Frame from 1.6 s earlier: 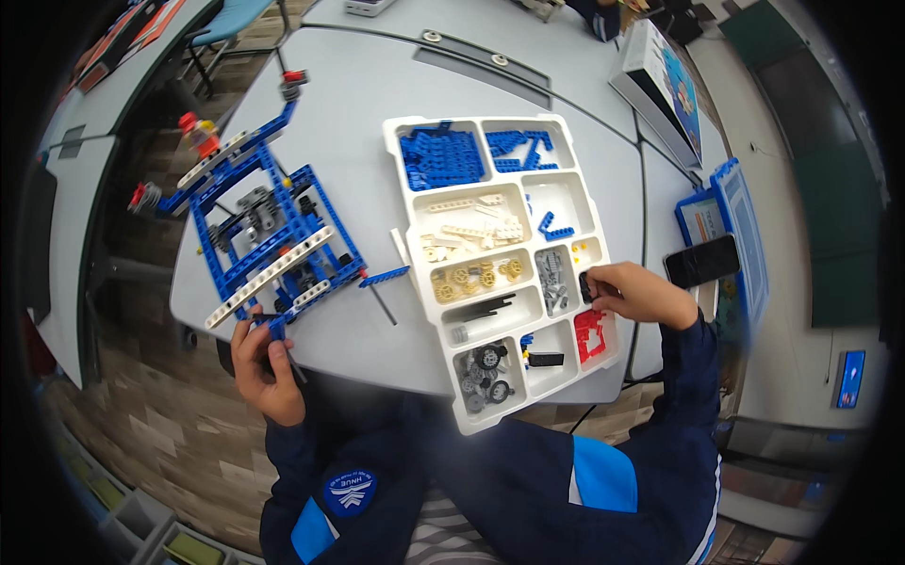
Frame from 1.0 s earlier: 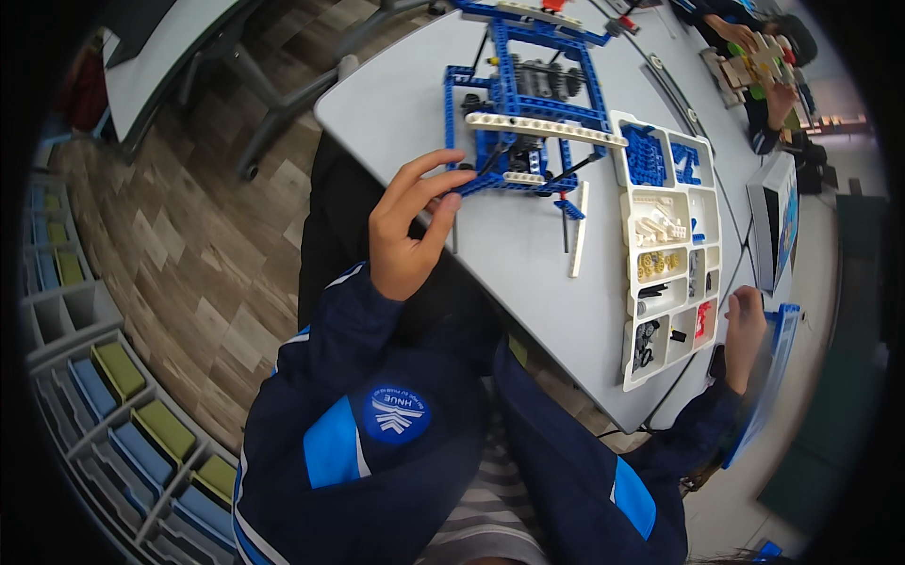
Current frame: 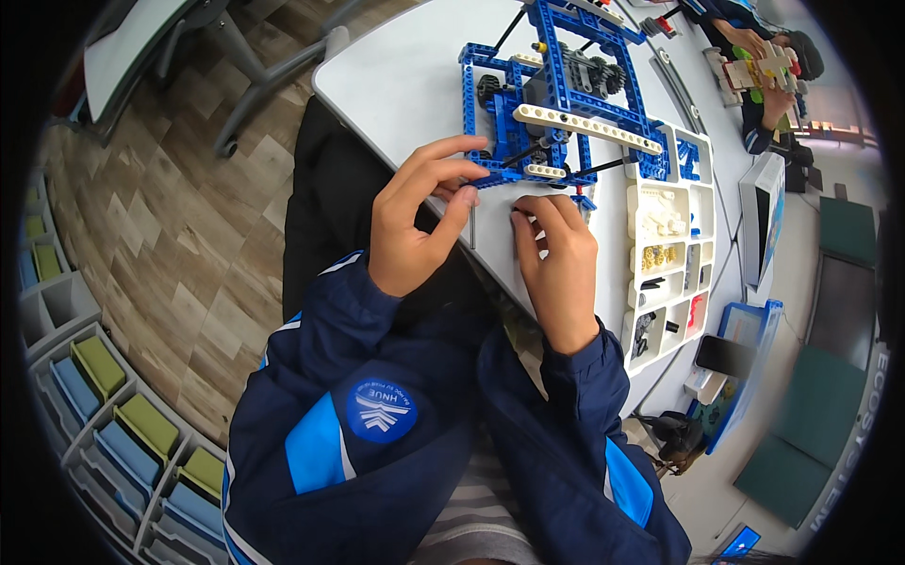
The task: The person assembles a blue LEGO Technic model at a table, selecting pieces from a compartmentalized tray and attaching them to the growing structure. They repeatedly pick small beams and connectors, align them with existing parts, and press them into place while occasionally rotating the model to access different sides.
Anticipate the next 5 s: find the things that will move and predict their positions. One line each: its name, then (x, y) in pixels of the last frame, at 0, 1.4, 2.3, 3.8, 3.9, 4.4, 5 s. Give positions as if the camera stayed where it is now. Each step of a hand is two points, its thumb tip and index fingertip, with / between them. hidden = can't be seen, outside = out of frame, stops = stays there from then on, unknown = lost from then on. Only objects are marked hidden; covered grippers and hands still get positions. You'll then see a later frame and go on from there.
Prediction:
blue LEGO Technic model: (566, 99) (565, 119) (563, 134) stops
small black connector pin: hidden (518, 203) (483, 221) (466, 208) stops
left hand: (473, 192)/(480, 171) (483, 218)/(491, 205) (464, 220)/(477, 199) (453, 196)/(465, 200) stops
right hand: (525, 217)/(523, 207) (538, 200)/(516, 198) (488, 237)/(495, 223) (482, 225)/(478, 208) stops

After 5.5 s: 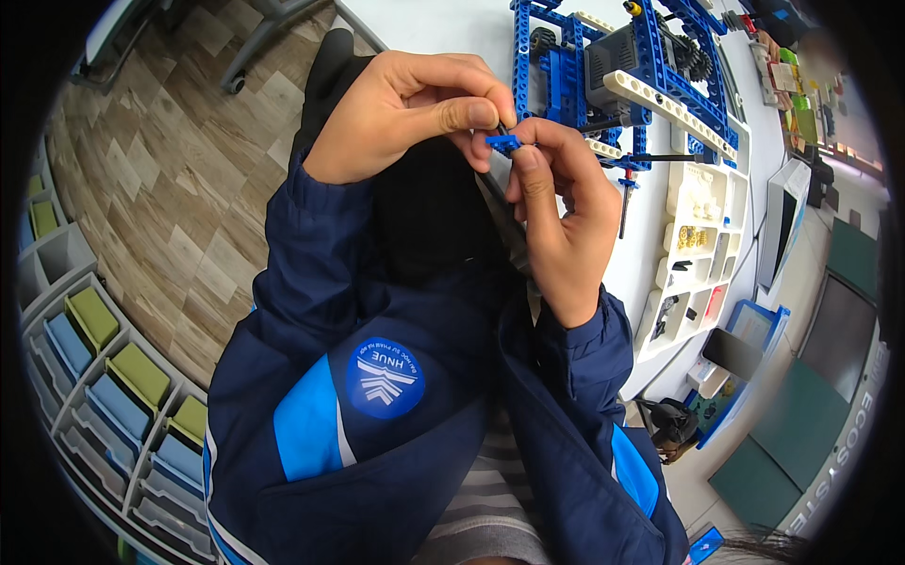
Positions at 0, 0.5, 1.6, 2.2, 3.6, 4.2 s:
blue LEGO Technic model: (622, 64) (625, 63) (627, 69) (617, 69) (596, 77) (612, 81)
small black connector pin: hidden hidden (573, 177) (573, 177) (654, 207) (689, 212)
left hand: (496, 109)/(501, 122) (504, 113)/(517, 121) (514, 143)/(544, 103) (506, 139)/(524, 99) (548, 178)/(588, 148) (644, 200)/(649, 182)
right hand: (521, 148)/(512, 137) (525, 146)/(518, 131) (650, 220)/(654, 211) (565, 197)/(579, 175) (647, 216)/(654, 209) (673, 213)/(679, 201)

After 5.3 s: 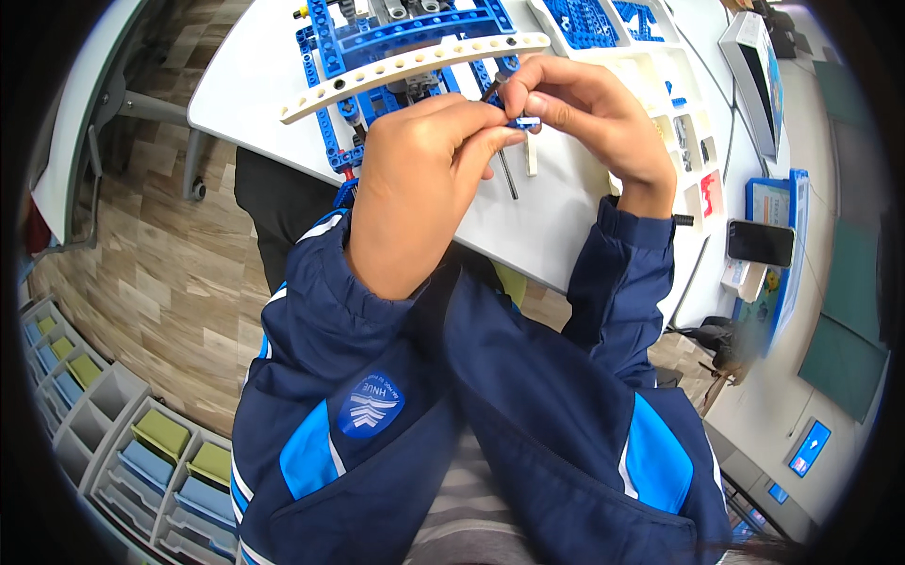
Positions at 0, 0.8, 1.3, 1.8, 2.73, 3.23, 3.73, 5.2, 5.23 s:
blue LEGO Technic model: (407, 49) (380, 43) (385, 24) (386, 17) (387, 19) (396, 53) (409, 43) (406, 35) (405, 34)
long white LEGO beam: (532, 148) (532, 148) (532, 148) (532, 148) (532, 148) (532, 148) (532, 148) (426, 141) (420, 141)
left hand: (510, 136)/(503, 124) (495, 110)/(499, 100) (483, 96)/(485, 84) (483, 93)/(484, 81) (485, 90)/(484, 83) (374, 180)/(349, 132) (312, 190)/(302, 176) (352, 183)/(335, 158) (353, 183)/(336, 159)
right hand: (525, 103)/(508, 112) (517, 82)/(492, 92) (514, 67)/(480, 77) (511, 67)/(477, 71) (526, 93)/(490, 60) (509, 88)/(496, 65) (528, 109)/(521, 71) (454, 155)/(436, 122) (445, 151)/(428, 120)

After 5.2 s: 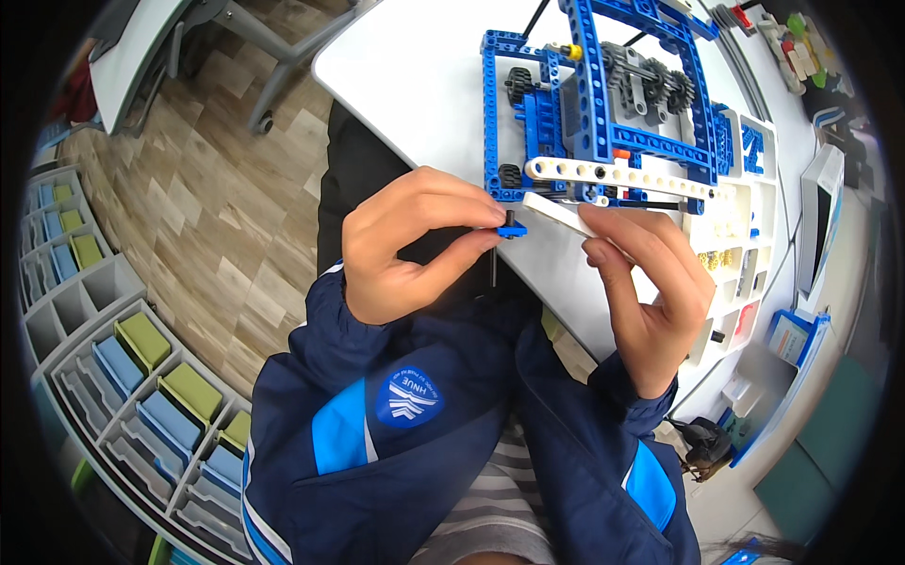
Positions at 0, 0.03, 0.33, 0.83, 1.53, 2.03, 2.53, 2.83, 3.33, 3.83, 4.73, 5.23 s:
blue LEGO Technic model: (601, 120) (601, 119) (602, 118) (601, 115) (601, 112) (600, 104) (587, 103) (596, 101) (598, 105) (594, 107) (597, 99) (597, 95)
long white LEGO beam: (568, 219) (564, 217) (554, 211) (556, 209) (552, 215) (574, 196) (575, 186) (585, 182) (578, 183) (576, 186) (575, 172) (582, 176)
left hand: (490, 230)/(494, 210) (490, 231)/(494, 211) (494, 231)/(498, 210) (493, 231)/(497, 183) (489, 228)/(509, 192) (486, 209)/(502, 175) (474, 198)/(483, 164) (479, 202)/(484, 167) (478, 198)/(489, 168) (479, 198)/(492, 167) (480, 196)/(491, 168) (476, 190)/(489, 137)
right hand: (591, 248)/(596, 220) (586, 241)/(590, 214) (579, 232)/(581, 206) (584, 234)/(584, 206) (587, 231)/(582, 207) (661, 225)/(689, 204) (651, 224)/(658, 207) (651, 224)/(668, 194) (650, 221)/(664, 197) (644, 218)/(654, 187) (641, 211)/(650, 171) (633, 207)/(643, 160)

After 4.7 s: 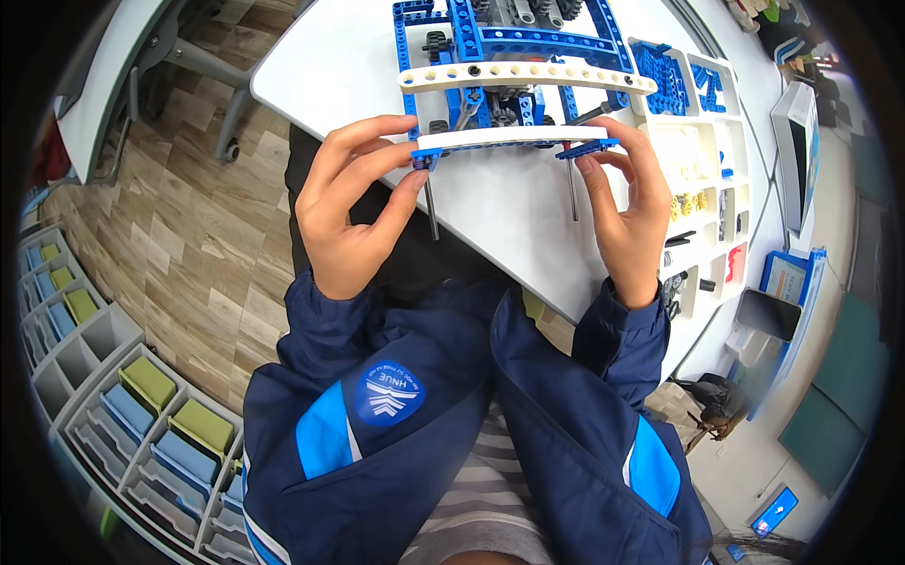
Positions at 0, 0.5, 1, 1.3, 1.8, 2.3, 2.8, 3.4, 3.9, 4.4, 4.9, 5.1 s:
blue LEGO Technic model: (516, 56) (513, 54) (509, 53) (515, 45) (528, 56) (544, 74) (530, 80) (520, 80) (519, 65) (518, 57) (508, 56) (505, 55)
long white LEGO beam: (512, 134) (517, 140) (524, 144) (543, 150) (552, 174) (553, 200) (542, 174) (526, 140) (519, 113) (516, 108) (501, 109) (497, 108)
left hand: (418, 175)/(419, 144) (413, 169)/(411, 115) (427, 176)/(428, 120) (437, 183)/(440, 129) (444, 196)/(445, 143) (433, 205)/(443, 158) (420, 197)/(420, 147) (419, 159)/(414, 107) (420, 134)/(408, 84) (418, 128)/(405, 87) (397, 123)/(387, 86) (395, 123)/(389, 88)
right hand: (592, 162)/(591, 119) (583, 160)/(582, 110) (592, 163)/(597, 115) (604, 173)/(621, 129) (608, 189)/(640, 146) (599, 195)/(613, 155) (587, 200)/(591, 159) (570, 158)/(576, 107) (569, 122)/(585, 79) (563, 121)/(575, 76) (547, 133)/(558, 82) (548, 134)/(559, 83)

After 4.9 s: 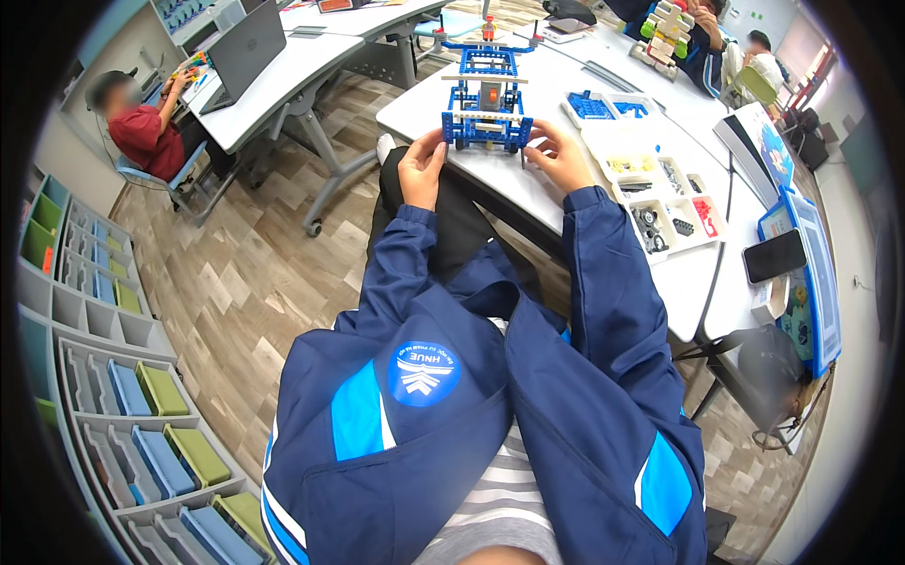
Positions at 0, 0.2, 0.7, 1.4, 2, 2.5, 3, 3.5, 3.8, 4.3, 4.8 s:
small yellow LEGO bushing: hidden hidden hidden hidden hidden hidden hidden hidden hidden (591, 147) (488, 190)
left hand: (443, 145)/(439, 128) (442, 146)/(440, 130) (439, 146)/(435, 131) (425, 149)/(421, 134) (431, 150)/(428, 135) (435, 150)/(432, 135) (442, 153)/(439, 137) (442, 153)/(440, 137) (444, 154)/(442, 138) (445, 154)/(443, 138) (457, 162)/(454, 140)
right hand: (526, 151)/(525, 122) (526, 151)/(525, 122) (521, 154)/(524, 123) (598, 151)/(600, 129) (672, 154)/(677, 156) (670, 162)/(674, 162) (675, 163)/(677, 157) (679, 162)/(680, 158) (681, 160)/(681, 156) (600, 155)/(596, 147) (490, 188)/(490, 180)

